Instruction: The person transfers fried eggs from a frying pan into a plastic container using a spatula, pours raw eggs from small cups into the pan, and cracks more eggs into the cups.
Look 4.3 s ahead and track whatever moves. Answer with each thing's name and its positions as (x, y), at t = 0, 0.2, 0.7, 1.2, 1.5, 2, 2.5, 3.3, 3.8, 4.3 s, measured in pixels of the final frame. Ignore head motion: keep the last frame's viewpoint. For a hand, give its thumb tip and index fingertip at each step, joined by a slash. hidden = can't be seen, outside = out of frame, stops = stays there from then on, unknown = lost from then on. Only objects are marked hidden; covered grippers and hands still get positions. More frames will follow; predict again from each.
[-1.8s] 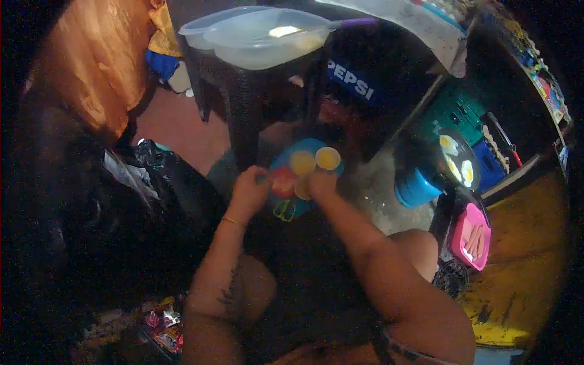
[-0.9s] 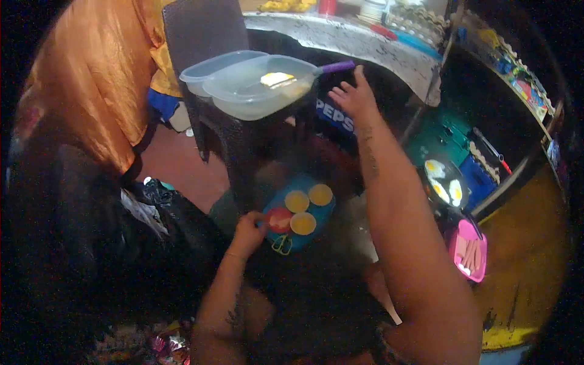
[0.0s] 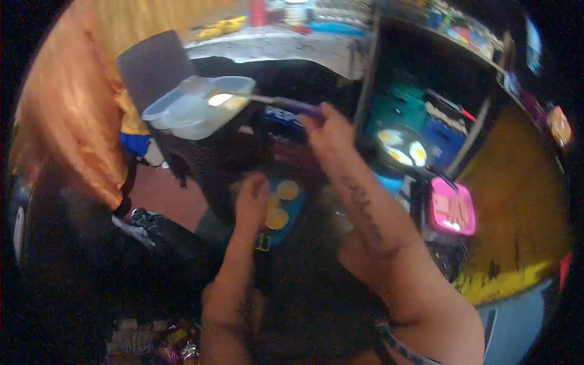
metal spatula with purple handle: (272, 100) (273, 141) (315, 123) (394, 152) (403, 150) (410, 156) (413, 156) (405, 130) (416, 140) (403, 134)
fried egg: (399, 156) (399, 156) (399, 156) (399, 156) (401, 159) (401, 153) (406, 156) (434, 152) (428, 154) (422, 155)
fried egg: (418, 153) (418, 153) (418, 153) (418, 153) (418, 153) (418, 153) (423, 145) (436, 146) stops
left hand: (267, 185)/(261, 177) (306, 156)/(305, 149) (339, 173)/(332, 169) (380, 168)/(386, 153) (390, 155)/(391, 150) (400, 160)/(398, 159) (404, 160)/(403, 158) (402, 130)/(398, 128) (412, 134)/(408, 133) (398, 130)/(394, 130)
right hand: (308, 120)/(321, 115) (326, 158)/(323, 153) (346, 194)/(344, 193) (320, 208)/(317, 195) (320, 212)/(315, 196) (328, 204)/(327, 186) (333, 205)/(332, 191) (329, 215)/(328, 209) (325, 218)/(325, 212) (325, 220)/(325, 213)

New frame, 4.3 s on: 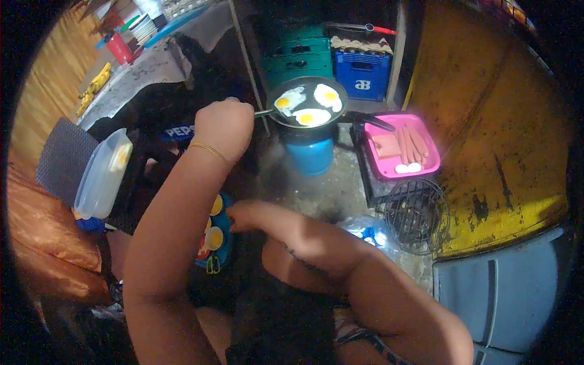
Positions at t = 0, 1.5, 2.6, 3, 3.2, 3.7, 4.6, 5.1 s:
metal spatula with purple handle: (259, 113) (270, 125) (261, 120) (267, 113) (270, 112) (262, 124) (265, 112) (265, 115)
fried egg: (290, 99) (287, 99) (286, 100) (291, 94) (296, 90) stops
left hand: (236, 121)/(237, 121) (258, 144)/(254, 140) (241, 137)/(242, 134) (251, 129)/(251, 128) (256, 126)/(256, 125) (242, 143)/(244, 137) (249, 132)/(251, 125) (254, 133)/(252, 127)
right hand: (231, 233)/(233, 223) (232, 233)/(223, 224) (234, 235)/(233, 227) (234, 233)/(227, 223) (228, 232)/(220, 223) (232, 236)/(224, 225) (234, 234)/(227, 224) (236, 234)/(230, 225)

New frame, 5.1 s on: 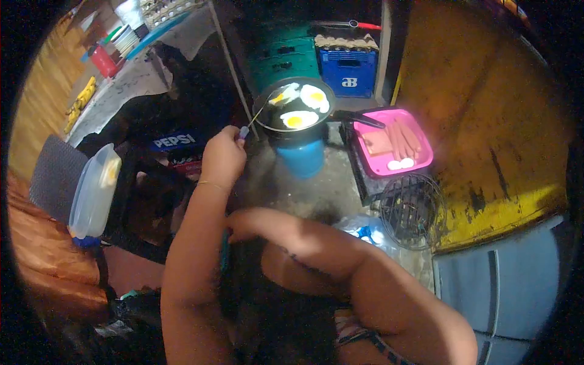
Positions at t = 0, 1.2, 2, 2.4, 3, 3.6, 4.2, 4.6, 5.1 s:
metal spatula with purple handle: (251, 121) (260, 130) (249, 137) (251, 140) (248, 142) (234, 159) (251, 152) (255, 146) (248, 149)
fried egg: (299, 120) (287, 119) (286, 118) (286, 118) (286, 118) (286, 118) (286, 116) stops
left hand: (241, 141)/(238, 135) (242, 138)/(240, 133) (237, 168)/(231, 154) (239, 175)/(233, 160) (240, 179)/(233, 163) (231, 191)/(224, 175) (242, 171)/(237, 159) (241, 162)/(239, 160) (230, 166)/(229, 159)
right hand: (230, 244)/(224, 235) (231, 246)/(231, 235) (228, 245)/(225, 234) (223, 242)/(220, 231) (222, 241)/(219, 229) (217, 238)/(215, 225) (232, 247)/(228, 234) (231, 247)/(226, 234) (238, 246)/(233, 234)

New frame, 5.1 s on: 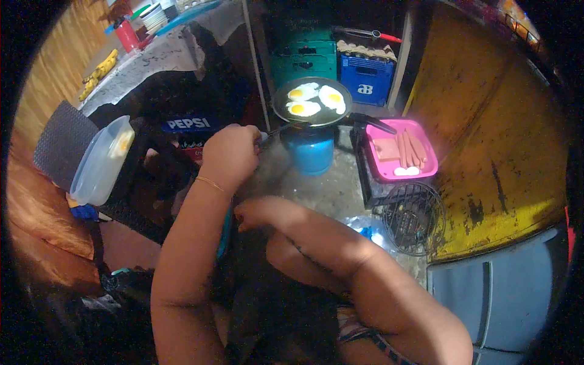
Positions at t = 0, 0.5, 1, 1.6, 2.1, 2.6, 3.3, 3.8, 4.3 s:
metal spatula with purple handle: (273, 133) (297, 116) (291, 125) (286, 128) (294, 101) (272, 108) (223, 143) (157, 230) (154, 249)
left hand: (253, 146)/(253, 140) (280, 137)/(281, 132) (272, 137)/(278, 130) (265, 143)/(266, 135) (282, 121)/(278, 113) (258, 130)/(253, 120) (217, 180)/(222, 181) (175, 263)/(176, 259) (173, 275)/(174, 272)
right hand: (243, 231)/(239, 219) (227, 217)/(225, 206) (243, 229)/(240, 218) (242, 230)/(239, 221) (225, 210)/(224, 202) (233, 230)/(231, 222) (244, 231)/(243, 221) (240, 234)/(239, 223) (150, 215)/(156, 210)

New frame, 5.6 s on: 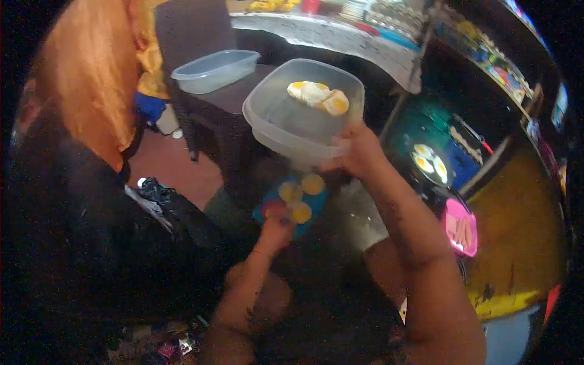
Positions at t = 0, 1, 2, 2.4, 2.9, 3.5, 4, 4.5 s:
metal spatula with purple handle: hidden (397, 190) (440, 154) (436, 151) (434, 157) (434, 151) (422, 141) (416, 165)
clear plastic container holding fried eggs: (304, 109) (476, 241) (462, 246) stops
fried egg: (423, 164) (423, 164) (423, 164) (423, 164) (434, 168) (449, 177) (449, 177) (454, 179)
left hand: (293, 222)/(286, 209) (370, 232)/(365, 219) (429, 159)/(426, 153) (430, 153)/(425, 151) (427, 152)/(424, 151) (429, 142)/(425, 141) (414, 124)/(417, 124) (401, 161)/(404, 155)
right hand: (343, 125)/(334, 120) (482, 277)/(491, 255) (469, 281)/(478, 263) (469, 279)/(478, 263) (468, 280)/(476, 264) (468, 280)/(476, 263) (470, 278)/(479, 262) (473, 277)/(477, 261)

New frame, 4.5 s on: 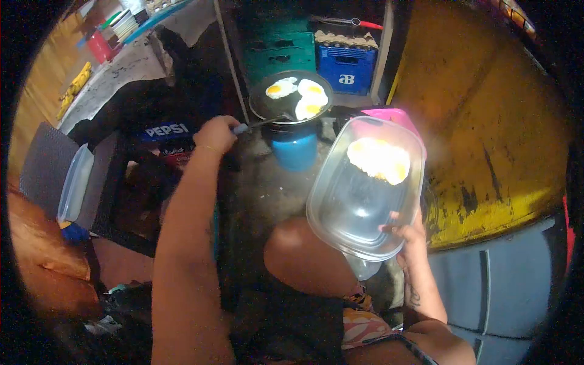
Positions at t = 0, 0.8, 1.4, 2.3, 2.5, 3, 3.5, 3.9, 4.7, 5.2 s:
metal spatula with purple handle: (256, 124) (268, 126) (270, 133) (262, 142) (261, 142) (299, 164) (311, 159) (287, 154) (264, 117) (289, 110)
clear plastic container holding fried eggs: (367, 187) (369, 188) (366, 184) (354, 183) (353, 183) (345, 187) (346, 189) (345, 189) (358, 185) (363, 182)
fried egg: (308, 109) (315, 109) (315, 108) (308, 112) (311, 111) (367, 157) (375, 162) (351, 157) (362, 151) (364, 148)
left hand: (232, 137)/(235, 126) (245, 142)/(249, 132) (250, 151)/(247, 139) (242, 163)/(237, 150) (237, 166)/(234, 151) (259, 181)/(266, 165) (265, 182)/(277, 162) (246, 183)/(252, 162) (241, 124)/(242, 121) (271, 120)/(271, 117)
right hand: (399, 232)/(409, 193) (398, 232)/(408, 198) (399, 228)/(406, 189) (384, 221)/(394, 184) (381, 220)/(394, 183) (373, 228)/(385, 188) (374, 228)/(386, 189) (371, 225)/(383, 191) (387, 226)/(399, 189) (390, 225)/(403, 190)

